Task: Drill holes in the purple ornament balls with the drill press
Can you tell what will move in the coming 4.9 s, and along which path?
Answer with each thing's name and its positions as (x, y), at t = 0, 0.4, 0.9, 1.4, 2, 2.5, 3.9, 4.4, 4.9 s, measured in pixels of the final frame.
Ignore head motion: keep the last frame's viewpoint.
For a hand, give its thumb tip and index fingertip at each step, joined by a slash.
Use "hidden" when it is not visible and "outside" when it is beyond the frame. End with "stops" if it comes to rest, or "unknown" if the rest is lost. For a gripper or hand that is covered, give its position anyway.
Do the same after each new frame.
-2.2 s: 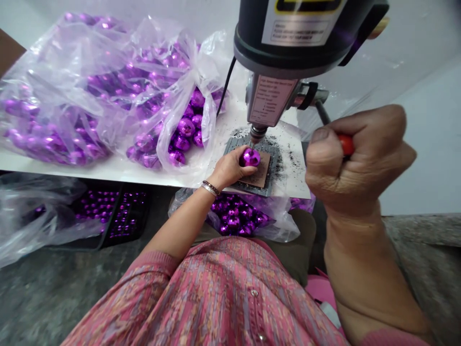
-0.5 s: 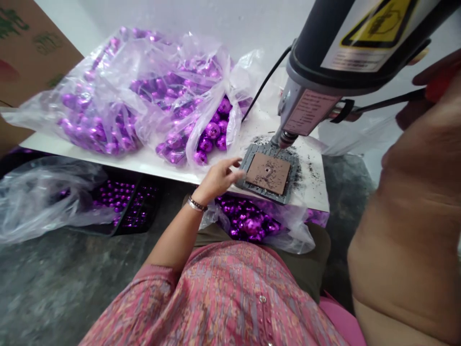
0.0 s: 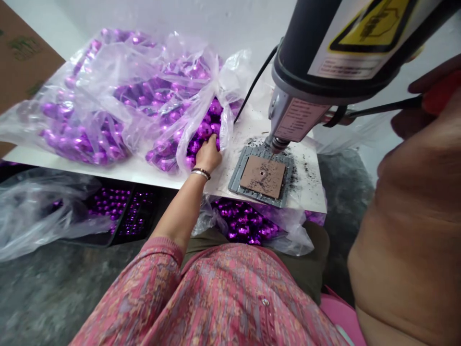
drill press feed lever with red knob: hidden hidden (413, 108) (409, 111) (434, 134) (378, 166) (435, 93) (434, 96) (434, 100)
purple ornament ball: (215, 143) (226, 162) (253, 168) (261, 167) (264, 167) (264, 167) (263, 192) hidden hidden
purple ornament ball: hidden hidden hidden hidden hidden hidden hidden (215, 147) (241, 166)
left hand: (221, 152)/(217, 134) (226, 158)/(227, 146) (259, 174)/(255, 161) (266, 175)/(263, 158) (269, 178)/(266, 160) (268, 177)/(266, 163) (263, 205)/(268, 175) (219, 151)/(216, 147) (244, 173)/(241, 154)

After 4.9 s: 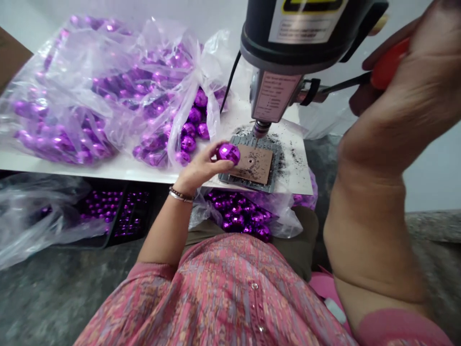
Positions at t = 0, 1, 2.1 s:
drill press feed lever with red knob: (389, 65) (372, 77) (339, 143)
purple ornament ball: (228, 155) (252, 155) (253, 156)
left hand: (230, 162)/(228, 143) (253, 165)/(252, 147) (255, 166)/(253, 148)
right hand: outside/(406, 63) (445, 2)/(372, 42) (326, 134)/(317, 137)

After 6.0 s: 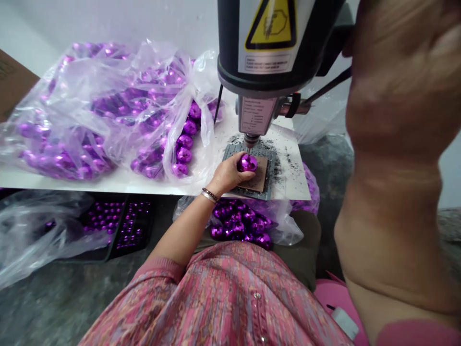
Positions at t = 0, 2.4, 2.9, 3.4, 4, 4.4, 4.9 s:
drill press feed lever with red knob: hidden hidden (351, 84) (346, 91) (339, 96) (334, 103) (329, 149)
purple ornament ball: hidden (188, 156) (200, 153) (231, 164) (244, 163) (247, 164) (249, 163)
left hand: (252, 174)/(247, 154) (184, 152)/(183, 152) (204, 162)/(198, 149) (235, 163)/(233, 153) (248, 172)/(245, 156) (252, 174)/(251, 158) (253, 174)/(251, 159)

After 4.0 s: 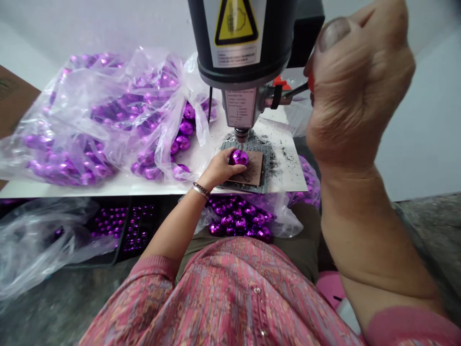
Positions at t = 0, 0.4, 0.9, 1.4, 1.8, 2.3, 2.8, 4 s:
drill press feed lever with red knob: (312, 84) (308, 90) (308, 134) (301, 146) (301, 109) hidden hidden (311, 96)
purple ornament ball: (240, 159) (243, 159) (245, 159) (245, 159) (245, 160) (229, 224) hidden hidden
purple ornament ball: (181, 172) (181, 172) (181, 172) (181, 172) (181, 172) (181, 172) (187, 175) (198, 167)
left hand: (244, 167)/(241, 152) (248, 169)/(246, 154) (249, 169)/(247, 155) (249, 169)/(246, 153) (249, 169)/(246, 156) (209, 174)/(209, 164) (192, 178)/(187, 171) (191, 167)/(192, 156)
right hand: (324, 17)/(324, 61) (311, 46)/(309, 78) (283, 122)/(286, 133) (284, 143)/(281, 140) (315, 92)/(299, 113) unknown

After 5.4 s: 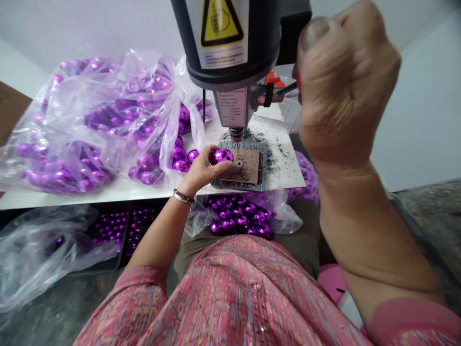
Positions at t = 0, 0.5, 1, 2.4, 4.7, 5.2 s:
drill press feed lever with red knob: (300, 83) hidden hidden (286, 134) hidden hidden
purple ornament ball: (223, 158) (232, 157) (240, 158) (241, 159) hidden hidden
purple ornament ball: (193, 157) (193, 157) (193, 157) (193, 157) (231, 157) (240, 159)
left hand: (230, 163)/(221, 152) (238, 158)/(231, 152) (244, 168)/(240, 149) (246, 168)/(242, 151) (238, 160)/(234, 150) (243, 167)/(240, 148)

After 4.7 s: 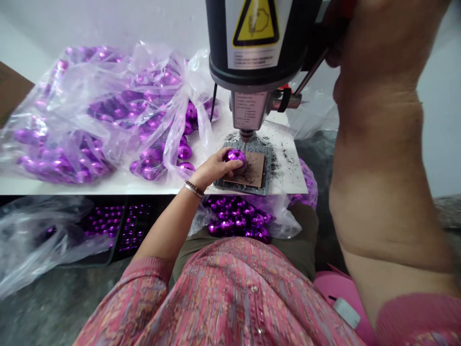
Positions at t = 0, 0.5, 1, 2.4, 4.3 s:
drill press feed lever with red knob: hidden hidden (334, 78) (299, 144) (350, 46)
purple ornament ball: (236, 159) (244, 160) (246, 161) (247, 161) hidden
purple ornament ball: (186, 170) (186, 170) (186, 170) (186, 170) (213, 156)
left hand: (242, 162)/(238, 151) (247, 170)/(245, 150) (249, 172)/(247, 152) (251, 171)/(248, 154) (214, 148)/(218, 150)

